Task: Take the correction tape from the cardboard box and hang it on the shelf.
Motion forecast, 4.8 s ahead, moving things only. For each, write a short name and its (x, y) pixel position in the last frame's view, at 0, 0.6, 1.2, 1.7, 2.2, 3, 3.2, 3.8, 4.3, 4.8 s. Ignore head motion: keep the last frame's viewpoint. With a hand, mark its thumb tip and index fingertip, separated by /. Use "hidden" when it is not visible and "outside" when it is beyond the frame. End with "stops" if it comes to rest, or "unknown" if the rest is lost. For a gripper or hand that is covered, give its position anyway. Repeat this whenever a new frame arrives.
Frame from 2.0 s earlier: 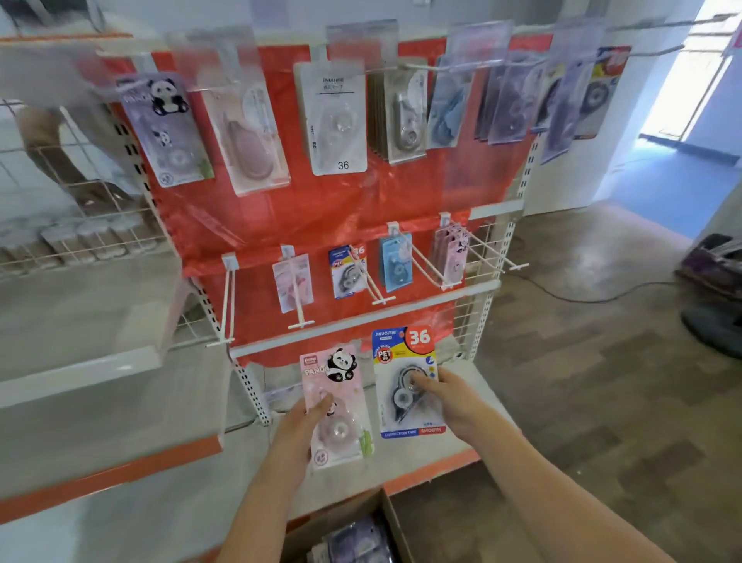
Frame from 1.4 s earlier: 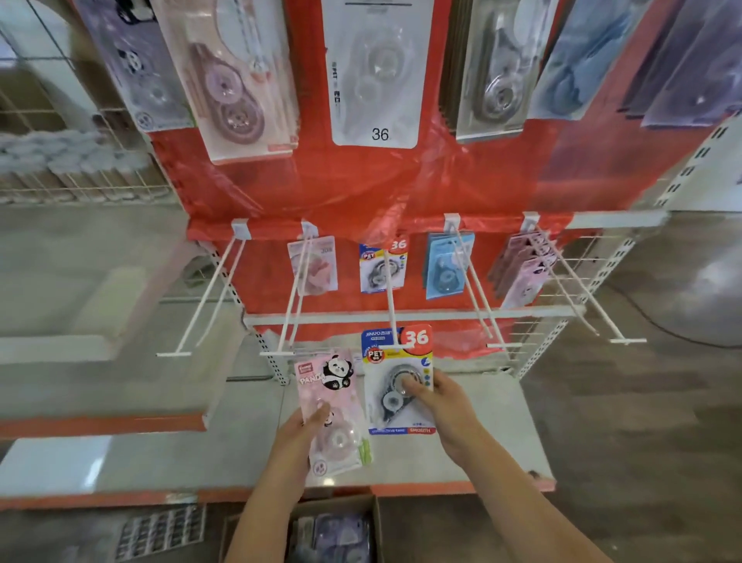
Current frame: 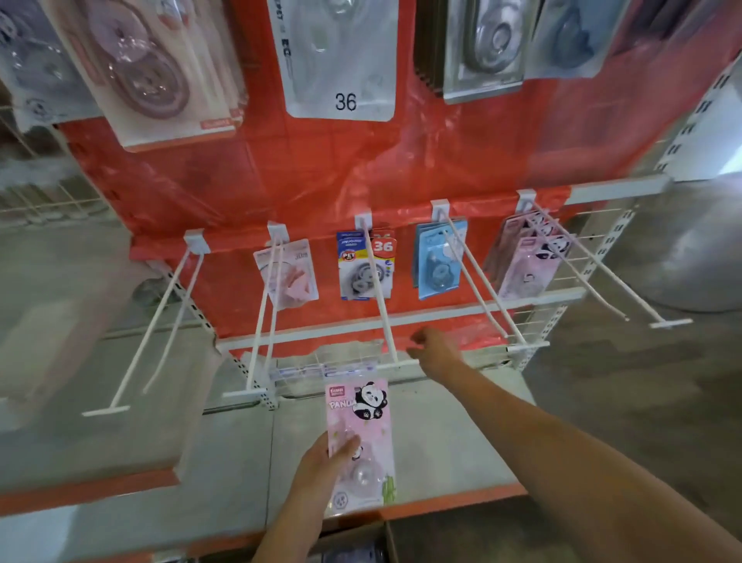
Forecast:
pink panda correction tape pack: (359, 446) (586, 430) (636, 372) (593, 334) (532, 258) (534, 258) (534, 258) (534, 258) (534, 258) hidden
left hand: (360, 433)/(353, 424) (588, 425)/(578, 407) (630, 364)/(626, 353) (591, 322)/(581, 317) (528, 252)/(519, 275) (555, 387)/(543, 384) (586, 438)/(566, 427) (302, 526)/(306, 491) outside outside
right hand: (408, 348)/(413, 338) (636, 420)/(629, 411) (651, 404)/(640, 395) (630, 390)/(619, 382) (602, 355)/(591, 350) (670, 400)/(644, 386) (737, 453)/(691, 429) (488, 493)/(458, 437) outside/(300, 558) outside

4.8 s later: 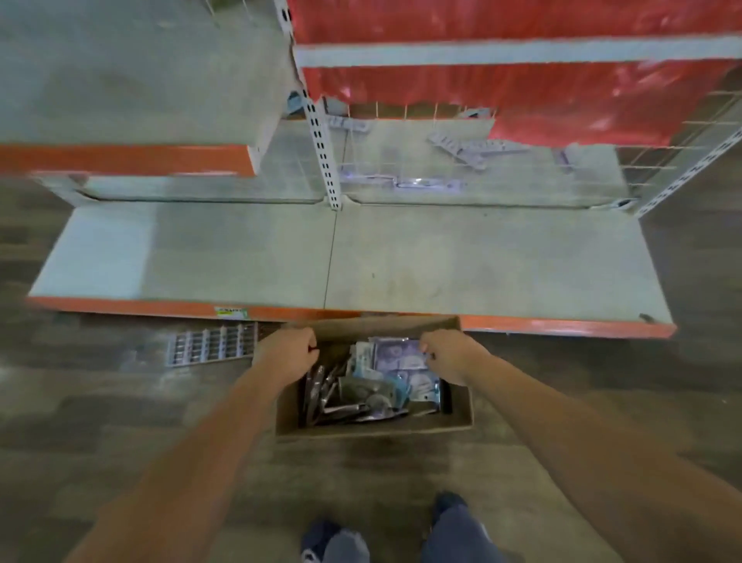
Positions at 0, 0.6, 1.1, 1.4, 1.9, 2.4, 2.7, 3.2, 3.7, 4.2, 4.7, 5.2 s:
white correction tape pack: hidden hidden hidden hidden (334, 382) (349, 369) (345, 371) (345, 377) (337, 362) (355, 291) hidden hidden
olive-grey correction tape pack: hidden (361, 392) (361, 392) (371, 389) (395, 373) (407, 371) (407, 368) (391, 356) (399, 342) (518, 278) hidden hidden
left hand: (317, 345)/(312, 347) (326, 368)/(328, 365) (319, 379)/(328, 363) (322, 380)/(329, 371) (319, 373)/(319, 366) (344, 371)/(339, 367) (340, 381)/(338, 371) (356, 377)/(355, 371) (343, 362)/(346, 353) (400, 308)/(389, 286) unknown
right hand: (430, 355)/(425, 348) (374, 380)/(371, 374) (380, 390)/(381, 383) (383, 376)/(390, 379) (397, 353)/(398, 354) (402, 352)/(407, 353) (417, 367)/(413, 350) (389, 375)/(390, 366) (391, 355)/(394, 344) (497, 319)/(484, 289) unknown

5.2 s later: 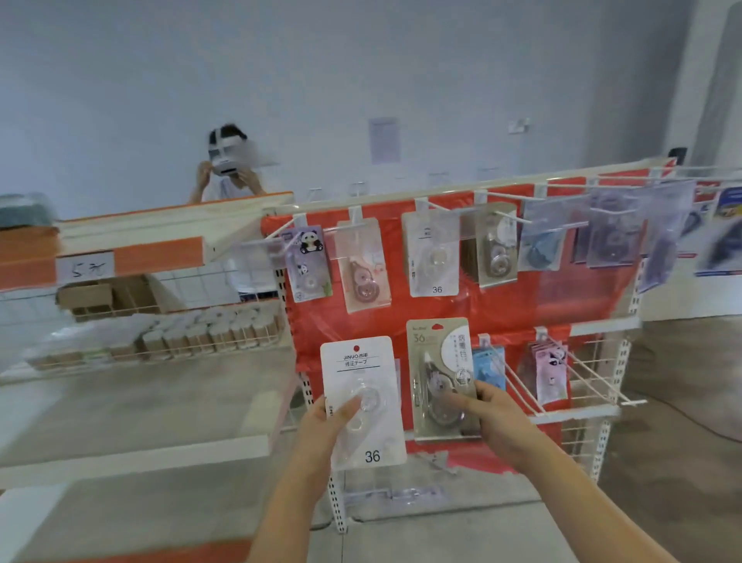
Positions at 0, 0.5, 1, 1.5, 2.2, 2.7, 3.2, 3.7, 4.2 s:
white correction tape pack: (363, 403) (437, 349) (464, 284) (459, 278) (455, 280) (439, 257) (434, 253) stops
olive-grey correction tape pack: (444, 378) (517, 336) (545, 276) (550, 260) (560, 268) (512, 250) (501, 244) stops
left hand: (364, 400)/(362, 384) (434, 345)/(430, 336) (467, 282)/(457, 272) (464, 269)/(445, 268) (451, 268)/(446, 273) (438, 251)/(429, 257) (434, 276)/(425, 288) (388, 365)/(378, 366) (346, 370)/(332, 358)
right hand: (439, 401)/(442, 396) (513, 356)/(520, 354) (546, 300)/(539, 282) (550, 278)/(545, 267) (564, 280)/(554, 272) (510, 253)/(507, 264) (494, 292)/(502, 294) (470, 358)/(476, 353) (399, 371)/(400, 359)

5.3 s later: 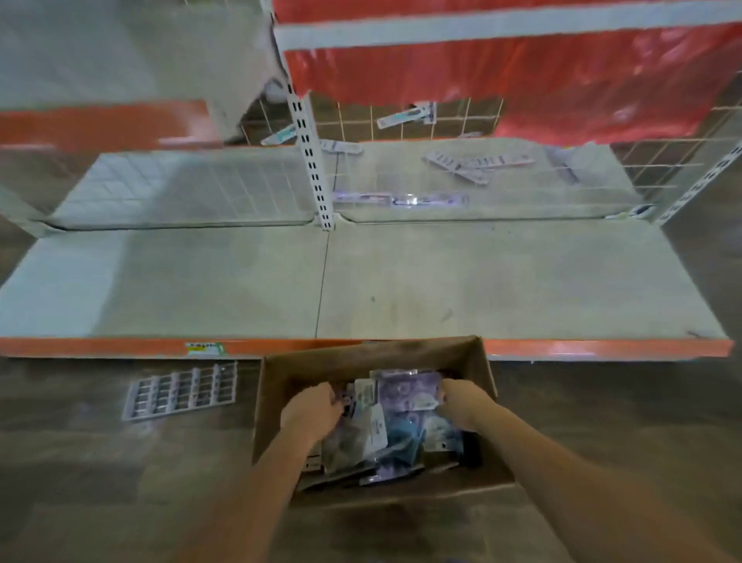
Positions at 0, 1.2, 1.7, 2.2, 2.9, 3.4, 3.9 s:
pink panda correction tape pack: hidden (316, 433) (334, 430) (342, 437) (341, 427) (340, 410) (298, 405)
purple correction tape pack: (409, 392) (407, 400) (418, 399) (421, 399) (419, 396) (423, 401) (450, 370)
left hand: (337, 395)/(334, 400) (319, 393)/(318, 387) (313, 403)/(317, 399) (333, 427)/(332, 408) (340, 420)/(339, 395) (344, 417)/(334, 401) (316, 403)/(305, 386)
right hand: (438, 400)/(439, 395) (429, 401)/(427, 398) (442, 391)/(440, 387) (438, 381)/(433, 383) (423, 396)/(422, 390) (426, 411)/(433, 406) (459, 388)/(467, 368)

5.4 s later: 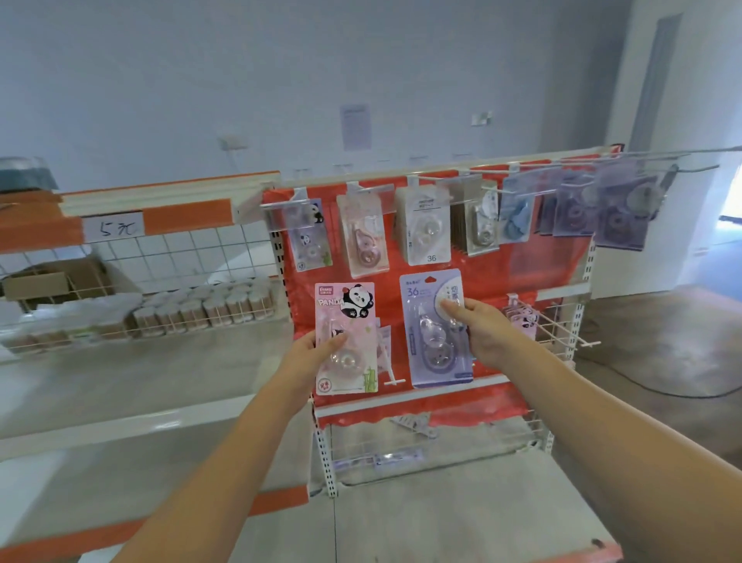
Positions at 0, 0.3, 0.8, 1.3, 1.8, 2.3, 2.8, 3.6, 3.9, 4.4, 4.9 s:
pink panda correction tape pack: (345, 338) (351, 322) (381, 303) (369, 308) (483, 353) (583, 390) (579, 369) (573, 377) (578, 375) (570, 369) (521, 331)
purple correction tape pack: (436, 327) (424, 304) (453, 287) (517, 292) (606, 356) (696, 381) (678, 378) (628, 373) (625, 383) (636, 391) (640, 392)
left hand: (347, 338)/(349, 334) (354, 319)/(353, 318) (382, 301)/(380, 298) (372, 307)/(369, 303) (484, 354)/(482, 349) (587, 392)/(578, 384) (584, 373)/(572, 367) (575, 379)/(568, 376) (579, 377)/(573, 373) (570, 373)/(568, 371) (527, 333)/(512, 346)
right hand: (437, 303)/(430, 305) (426, 285)/(417, 289) (450, 273)/(440, 277) (517, 279)/(507, 282) (612, 344)/(598, 348) (693, 367)/(680, 377) (677, 369)/(665, 380) (629, 366)/(620, 374) (629, 377)/(617, 381) (642, 384)/(628, 390) (646, 386)/(634, 390)

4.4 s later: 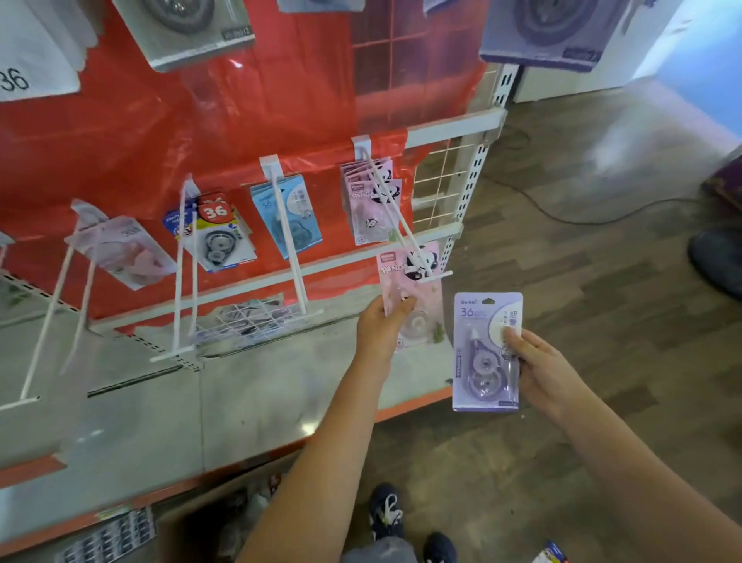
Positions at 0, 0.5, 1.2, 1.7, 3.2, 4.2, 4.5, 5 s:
pink panda correction tape pack: (412, 296) (373, 207) (378, 212) stops
purple correction tape pack: (487, 352) (495, 344) (513, 378) (640, 262) outside outside stops
left hand: (412, 299)/(411, 294) (379, 213)/(363, 227) (402, 342)/(393, 341) (411, 278)/(396, 266) (380, 89)/(377, 87) (358, 222)/(347, 211) (259, 360)/(245, 337) outside
right hand: (503, 330)/(484, 330) (511, 324)/(494, 326) (526, 354)/(505, 352) (673, 210)/(635, 212) outside (489, 157)/(481, 150) (399, 276)/(395, 264) outside

